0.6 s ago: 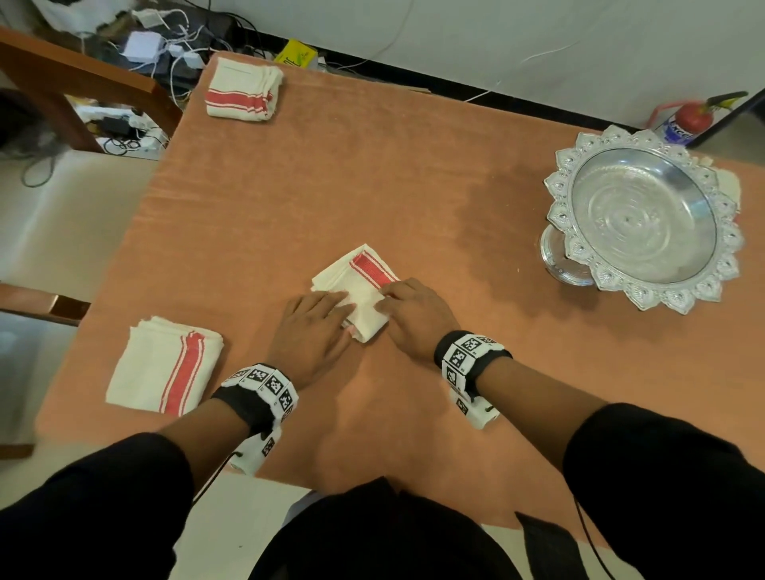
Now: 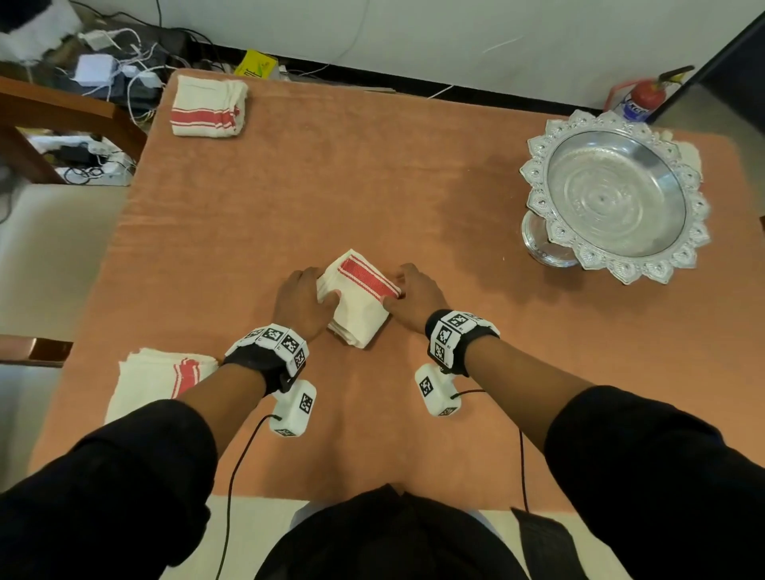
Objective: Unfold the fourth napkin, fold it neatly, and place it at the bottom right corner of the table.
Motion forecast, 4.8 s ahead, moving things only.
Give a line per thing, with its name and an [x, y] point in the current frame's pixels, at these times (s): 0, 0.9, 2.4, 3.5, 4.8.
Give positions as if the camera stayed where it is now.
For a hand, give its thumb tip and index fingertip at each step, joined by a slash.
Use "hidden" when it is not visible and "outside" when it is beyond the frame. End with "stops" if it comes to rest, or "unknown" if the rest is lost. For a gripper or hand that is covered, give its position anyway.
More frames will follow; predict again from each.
folded cream napkin with red stripe: [357, 297] [405, 320] [717, 468] outside [763, 474]
left hand: [337, 293]/[322, 279] [389, 311]/[389, 302] [684, 443]/[672, 442] [743, 462]/[721, 450] [745, 484]/[718, 419]
right hand: [384, 300]/[394, 275] [435, 317]/[439, 301] [741, 495]/[739, 465] outside outside/[759, 436]

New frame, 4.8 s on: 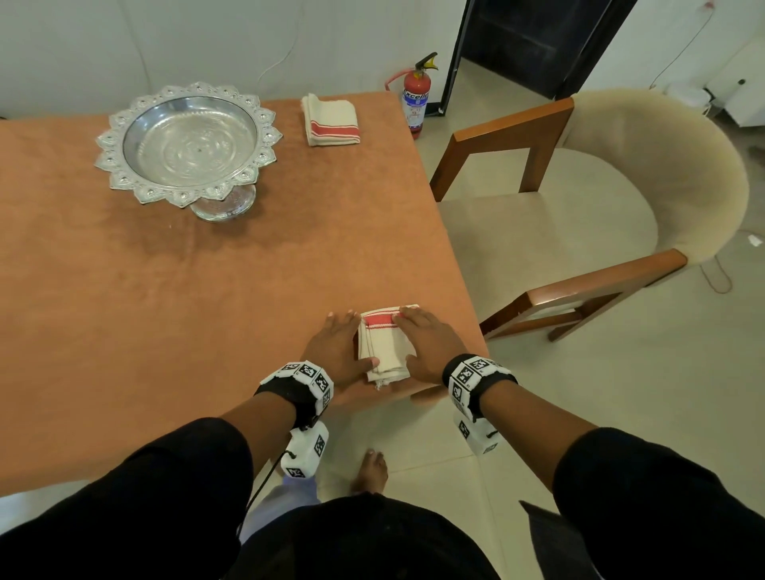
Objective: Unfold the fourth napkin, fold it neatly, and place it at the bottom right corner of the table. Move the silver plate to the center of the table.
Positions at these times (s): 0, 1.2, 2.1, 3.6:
folded cream napkin with red stripe: [386, 343] [358, 359] [358, 359] hidden
silver pedestal plate with scalloped rim: [189, 145] [189, 145] [160, 142] [64, 195]
left hand: [376, 357]/[359, 310] [107, 185]/[126, 194] [98, 189]/[100, 180] outside
right hand: [409, 357]/[398, 315] [242, 186]/[256, 187] [213, 187]/[225, 176] [123, 221]/[162, 206]

